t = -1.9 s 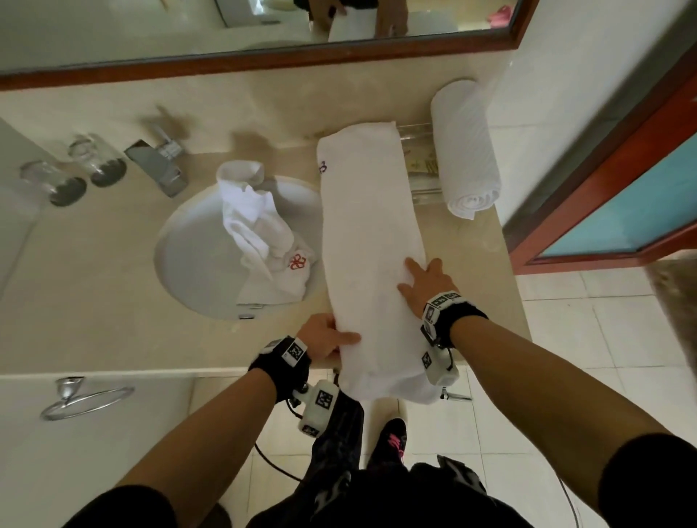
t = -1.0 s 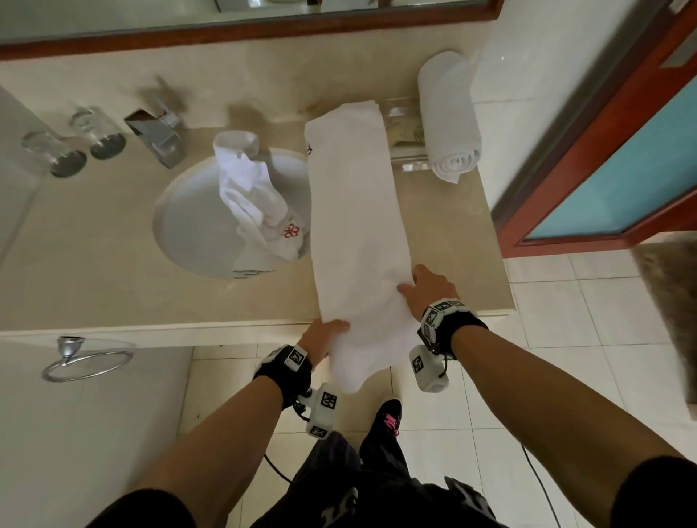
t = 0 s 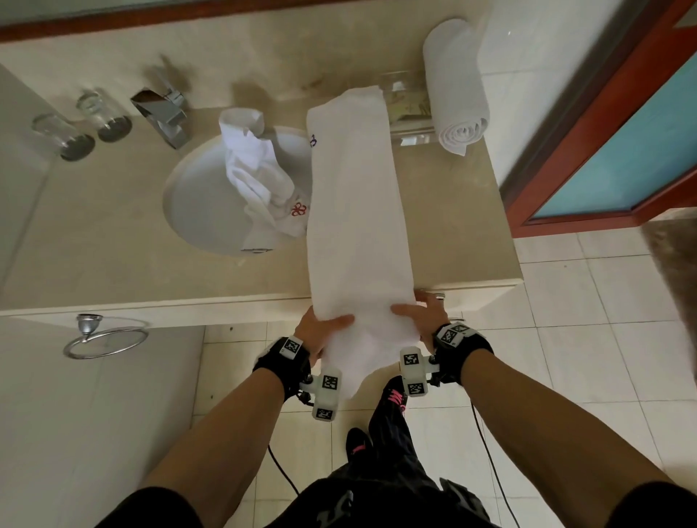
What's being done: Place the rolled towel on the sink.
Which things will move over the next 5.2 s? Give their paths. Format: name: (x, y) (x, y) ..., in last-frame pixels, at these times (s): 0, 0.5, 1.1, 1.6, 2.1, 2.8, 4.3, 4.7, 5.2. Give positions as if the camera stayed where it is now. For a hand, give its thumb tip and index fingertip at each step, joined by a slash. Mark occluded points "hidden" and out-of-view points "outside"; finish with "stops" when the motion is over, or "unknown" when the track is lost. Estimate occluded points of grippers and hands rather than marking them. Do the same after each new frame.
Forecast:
white towel with purple logo: (359, 237) (355, 246) (346, 264) (344, 244) (351, 208) (349, 182) (331, 118) (332, 217) (334, 217)
left hand: (358, 319)/(348, 306) (338, 328)/(337, 334) (302, 297)/(322, 305) (306, 290)/(269, 254) (315, 224)/(288, 194) (294, 181)/(305, 168) (295, 158)/(290, 135) (317, 276)/(312, 270) (317, 319)/(323, 294)
right hand: (388, 311)/(402, 302) (380, 303)/(388, 319) (369, 300)/(372, 317) (380, 274)/(408, 238) (399, 213)/(387, 198) (370, 192)/(363, 175) (388, 129)/(394, 116) (384, 259)/(386, 250) (382, 291)/(382, 260)

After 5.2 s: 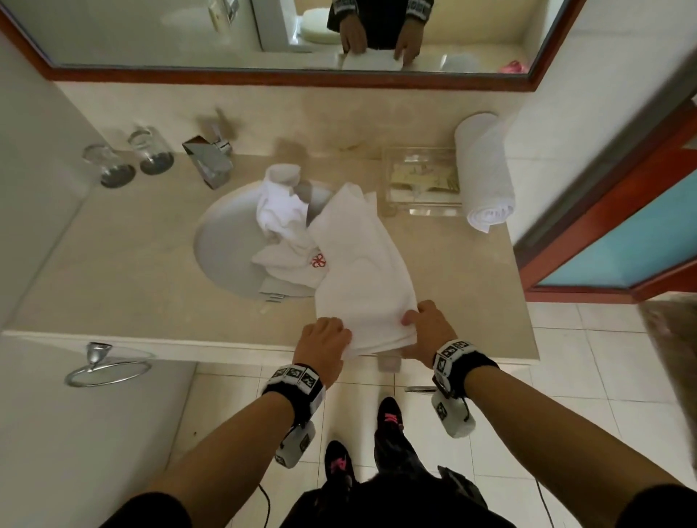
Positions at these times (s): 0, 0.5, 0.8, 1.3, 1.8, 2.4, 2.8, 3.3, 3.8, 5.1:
left hand: (335, 378)/(344, 353) (340, 359)/(345, 355) (341, 350)/(343, 347) (357, 369)/(344, 349) (339, 365)/(340, 355) (321, 392)/(335, 364) (318, 378)/(335, 361) (326, 341)/(334, 338) (328, 340)/(327, 336) (343, 345)/(345, 340)
right hand: (401, 356)/(403, 324) (405, 337)/(398, 336) (402, 340)/(397, 331) (417, 346)/(405, 339) (428, 363)/(415, 357) (429, 375)/(412, 362) (428, 358)/(410, 355) (403, 336)/(399, 333) (401, 337)/(407, 320) (386, 340)/(387, 335)

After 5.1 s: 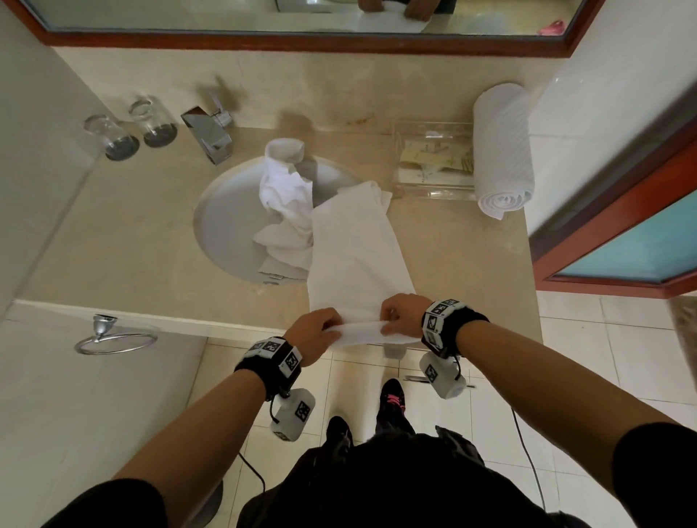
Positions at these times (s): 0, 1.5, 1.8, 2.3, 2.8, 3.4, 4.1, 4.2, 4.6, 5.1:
white towel with purple logo: (357, 270) (357, 281) (356, 282) (354, 275) (355, 273) (353, 276) (350, 278) (350, 279) (347, 286) (343, 285)
left hand: (337, 332)/(339, 327) (346, 350)/(350, 339) (342, 341)/(348, 334) (348, 349)/(359, 321) (352, 345)/(356, 321) (355, 341)/(356, 324) (354, 344)/(356, 325) (354, 348)/(355, 324) (352, 360)/(357, 338) (342, 355)/(350, 329)
right hand: (382, 329)/(384, 324) (389, 341)/(389, 333) (402, 347)/(394, 343) (378, 328)/(376, 323) (379, 337)/(376, 331) (378, 342)/(372, 329) (374, 343)/(372, 335) (377, 351)/(375, 341) (377, 355)/(366, 330) (371, 353)/(365, 330)

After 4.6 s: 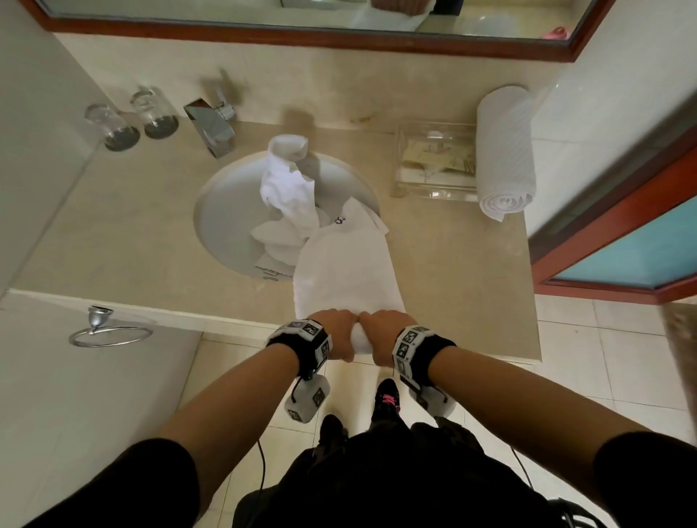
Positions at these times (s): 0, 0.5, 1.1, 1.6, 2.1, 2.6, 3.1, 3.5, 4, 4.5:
white towel with purple logo: (347, 283) (344, 282) (343, 284) (343, 285) (356, 263) (390, 115) outside (430, 171) (405, 240) (402, 229)
left hand: (351, 357)/(356, 336) (341, 352)/(349, 326) (343, 345)/(350, 315) (346, 352)/(350, 315) (345, 302)/(352, 272) (379, 64)/(394, 28) outside (411, 233)/(420, 201) (398, 315)/(395, 288) (376, 291)/(380, 271)
right hand: (375, 352)/(365, 327) (370, 350)/(365, 327) (369, 353)/(356, 333) (375, 347)/(373, 335) (374, 302)/(364, 276) (423, 67)/(422, 37) outside (443, 230)/(440, 199) (416, 321)/(412, 292) (409, 295)/(406, 271)

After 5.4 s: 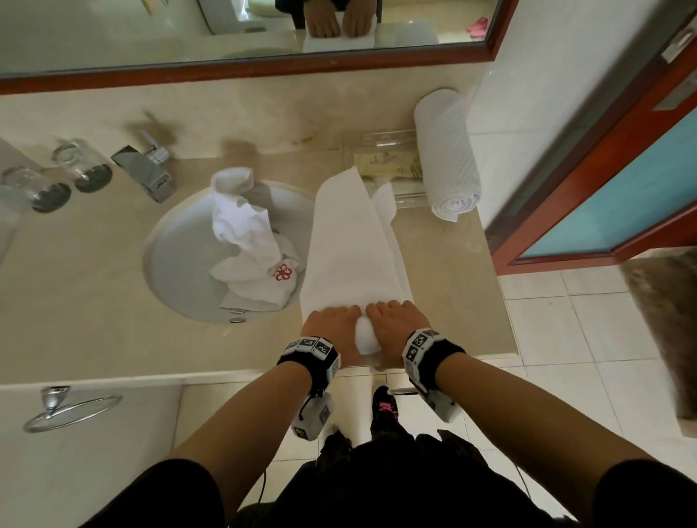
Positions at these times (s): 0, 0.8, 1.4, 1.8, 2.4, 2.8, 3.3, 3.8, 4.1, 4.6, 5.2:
white towel with purple logo: (355, 272) (354, 280) (356, 292) (357, 296) (353, 302) (355, 301) (357, 304) (345, 282) (351, 153) (367, 256) (363, 305)
left hand: (376, 354)/(358, 324) (350, 359)/(353, 327) (350, 367)/(353, 336) (351, 360)/(355, 331) (354, 363)/(357, 329) (354, 367)/(355, 330) (356, 360)/(354, 332) (330, 294)/(335, 260) (325, 114)/(338, 59) (348, 294)/(356, 255) (370, 302)/(353, 300)
right hand: (375, 362)/(371, 318) (371, 361)/(365, 336) (372, 372)/(365, 341) (364, 375)/(363, 348) (375, 377)/(365, 349) (375, 370)/(372, 349) (370, 361)/(362, 330) (363, 300)/(358, 275) (363, 130)/(362, 80) (379, 290)/(377, 260) (380, 357)/(374, 317)

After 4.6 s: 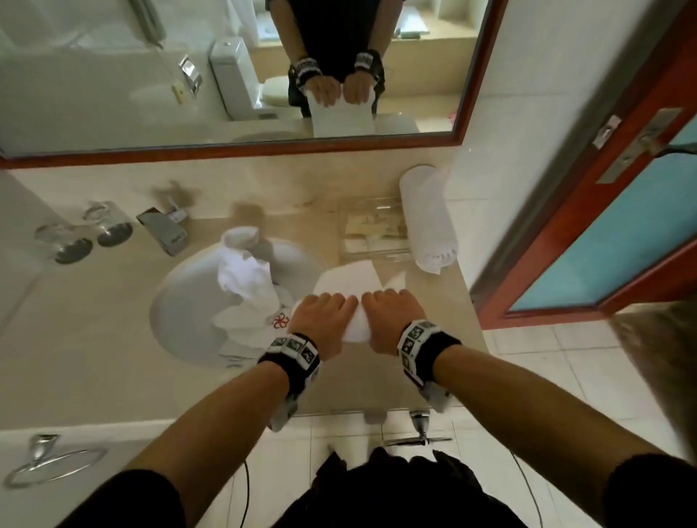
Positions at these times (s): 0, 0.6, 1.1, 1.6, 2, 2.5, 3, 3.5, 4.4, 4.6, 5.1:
white towel with purple logo: (357, 303) (355, 350) (362, 339) (362, 332) (362, 324) (358, 330) (362, 347) (365, 338) (361, 345) (361, 336) (366, 316)
left hand: (340, 338)/(348, 302) (361, 346)/(346, 345) (331, 292)/(330, 287) (311, 315)/(321, 312) (326, 297)/(324, 295) (322, 305)/(316, 301) (365, 315)/(350, 305) (380, 284)/(373, 289) (343, 312)/(331, 305) (342, 284)/(335, 284) (366, 370)/(362, 326)
right hand: (368, 334)/(366, 306) (371, 401)/(365, 362) (404, 386)/(391, 357) (399, 375)/(383, 339) (395, 367)/(387, 334) (388, 373)/(389, 345) (393, 387)/(381, 347) (392, 383)/(384, 350) (395, 383)/(381, 345) (393, 382)/(380, 341) (380, 364)/(379, 329)

